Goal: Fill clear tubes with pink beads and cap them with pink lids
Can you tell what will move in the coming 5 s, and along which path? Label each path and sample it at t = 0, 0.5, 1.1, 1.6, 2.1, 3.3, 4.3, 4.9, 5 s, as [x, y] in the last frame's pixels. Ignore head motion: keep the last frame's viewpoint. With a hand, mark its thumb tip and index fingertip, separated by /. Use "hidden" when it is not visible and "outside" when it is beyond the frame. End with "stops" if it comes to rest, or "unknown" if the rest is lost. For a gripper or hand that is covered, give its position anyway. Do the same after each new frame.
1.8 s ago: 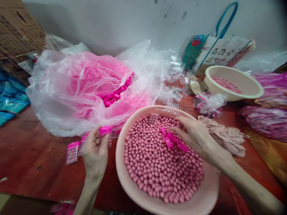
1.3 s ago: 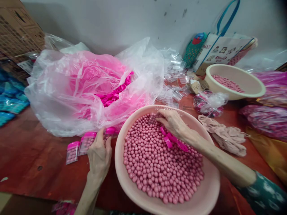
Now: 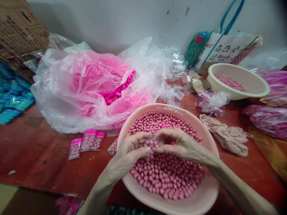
clear tube of pink beads: [152, 145] [148, 141] [143, 137] [149, 146] [148, 146] [142, 146] [146, 147] [140, 145] [141, 144]
pink flip lid: [173, 143] [173, 143] [172, 138] [161, 135] [151, 139] [144, 137] [148, 138] [142, 136] [143, 135]
left hand: [153, 148]/[154, 136] [147, 141]/[149, 131] [144, 139]/[145, 127] [150, 147]/[152, 135] [151, 150]/[152, 138] [145, 143]/[146, 136] [144, 144]/[146, 131] [141, 142]/[140, 131] [140, 140]/[141, 129]
right hand: [158, 150]/[154, 147] [164, 142]/[164, 141] [174, 144]/[172, 132] [166, 142]/[160, 140] [167, 151]/[149, 137] [154, 143]/[141, 142] [140, 157]/[148, 146] [137, 155]/[140, 142] [140, 155]/[144, 135]

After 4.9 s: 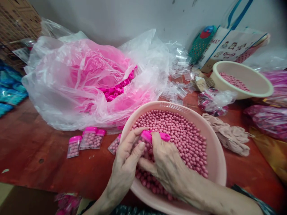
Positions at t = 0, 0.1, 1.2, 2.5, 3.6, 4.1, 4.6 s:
clear tube of pink beads: [145, 145] [146, 144] [147, 149] [104, 135] hidden [102, 138] [103, 139]
clear plastic tube: hidden hidden hidden hidden hidden [180, 103] [196, 103]
pink flip lid: [147, 136] [149, 135] [148, 139] [106, 128] hidden [106, 131] [107, 132]
left hand: [146, 143]/[145, 130] [145, 141]/[145, 128] [146, 144]/[147, 132] [107, 133]/[103, 125] [115, 139]/[118, 131] [109, 136]/[111, 131] [148, 150]/[156, 147]
right hand: [141, 155]/[145, 141] [145, 156]/[148, 134] [135, 159]/[149, 149] [164, 140]/[161, 143] [178, 103]/[178, 100] [179, 103]/[180, 101] [195, 106]/[192, 105]

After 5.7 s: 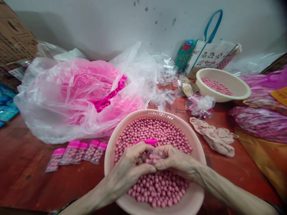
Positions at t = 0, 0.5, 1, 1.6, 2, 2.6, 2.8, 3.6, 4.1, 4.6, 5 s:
clear plastic tube: [154, 157] [164, 158] [153, 159] [148, 160] [151, 169] [150, 164] [149, 164] [136, 153] [136, 156] [140, 156] [137, 157]
pink flip lid: [148, 142] [148, 142] [148, 142] [148, 142] [148, 142] [148, 142] [148, 142] [150, 137] [139, 145] [143, 143] [136, 147]
left hand: [155, 168]/[157, 155] [142, 168]/[147, 148] [151, 167]/[155, 158] [153, 169]/[153, 162] [153, 183]/[158, 169] [152, 175]/[153, 168] [151, 173]/[153, 168] [139, 154]/[141, 148] [141, 159]/[145, 153] [141, 159]/[146, 150] [140, 159]/[144, 157]
right hand: [153, 169]/[153, 164] [170, 162]/[165, 160] [157, 166]/[158, 169] [155, 154]/[151, 152] [155, 167]/[147, 165] [157, 161]/[149, 162] [158, 163]/[156, 167] [154, 143]/[151, 140] [145, 154]/[140, 150] [147, 153]/[145, 149] [145, 154]/[137, 154]

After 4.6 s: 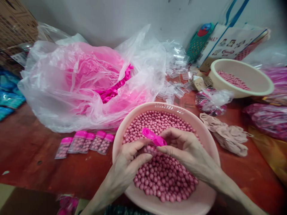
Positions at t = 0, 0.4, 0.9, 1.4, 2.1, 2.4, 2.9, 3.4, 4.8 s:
bead tube with pink lid: [106, 144] [106, 144] [106, 144] [106, 144] [106, 144] [106, 144] [106, 144] [106, 144] [82, 155]
bead tube with pink lid: [64, 148] [64, 148] [64, 148] [64, 148] [64, 148] [64, 148] [64, 148] [64, 148] [27, 179]
bead tube with pink lid: [78, 142] [78, 142] [78, 142] [78, 142] [78, 142] [78, 142] [78, 142] [78, 142] [43, 169]
bead tube with pink lid: [87, 143] [87, 143] [87, 143] [87, 143] [87, 143] [87, 143] [87, 143] [87, 143] [51, 165]
clear tube of pink beads: [97, 141] [97, 141] [97, 141] [97, 141] [97, 141] [97, 141] [97, 141] [97, 141] [71, 156]
clear plastic tube: [149, 150] [146, 151] [144, 154] [144, 154] [143, 152] [142, 152] [138, 149] [139, 154] hidden
pink flip lid: [101, 134] [101, 134] [101, 134] [101, 134] [101, 134] [101, 134] [101, 134] [101, 134] [71, 150]
pink flip lid: [154, 137] [144, 140] [144, 138] [142, 137] [146, 139] [144, 141] [140, 137] [140, 147] hidden
left hand: [150, 154]/[155, 145] [150, 154]/[154, 151] [148, 150]/[149, 143] [147, 150]/[147, 145] [146, 145]/[146, 134] [145, 146]/[146, 131] [139, 142]/[139, 126] [146, 153]/[146, 140] [50, 163]/[49, 156]
right hand: [159, 149]/[156, 144] [156, 149]/[147, 149] [141, 167]/[146, 146] [140, 164]/[147, 153] [143, 172]/[147, 133] [138, 160]/[143, 150] [135, 160]/[142, 141] [129, 168]/[147, 159] [39, 184]/[55, 157]

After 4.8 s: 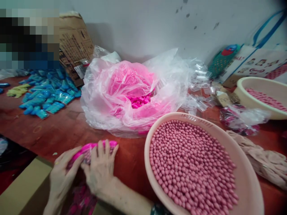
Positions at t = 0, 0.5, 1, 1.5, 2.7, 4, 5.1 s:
pink basin of beads: [197, 169] [197, 169] [194, 169] [186, 169] [181, 164] [176, 165] [176, 165]
bunch of empty clear tubes: hidden hidden [203, 108] [203, 108] [203, 108] [189, 110] [184, 159]

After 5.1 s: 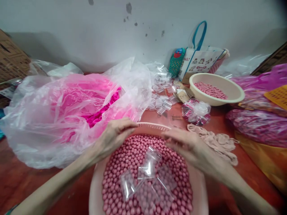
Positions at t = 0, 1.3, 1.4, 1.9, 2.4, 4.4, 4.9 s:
clear plastic tube: [177, 118] [177, 118] [177, 118] [177, 113] hidden [164, 181] [150, 178]
right hand: [169, 142]/[159, 135] [141, 121]/[136, 118] [143, 123]/[140, 119] [173, 114]/[170, 116] unknown

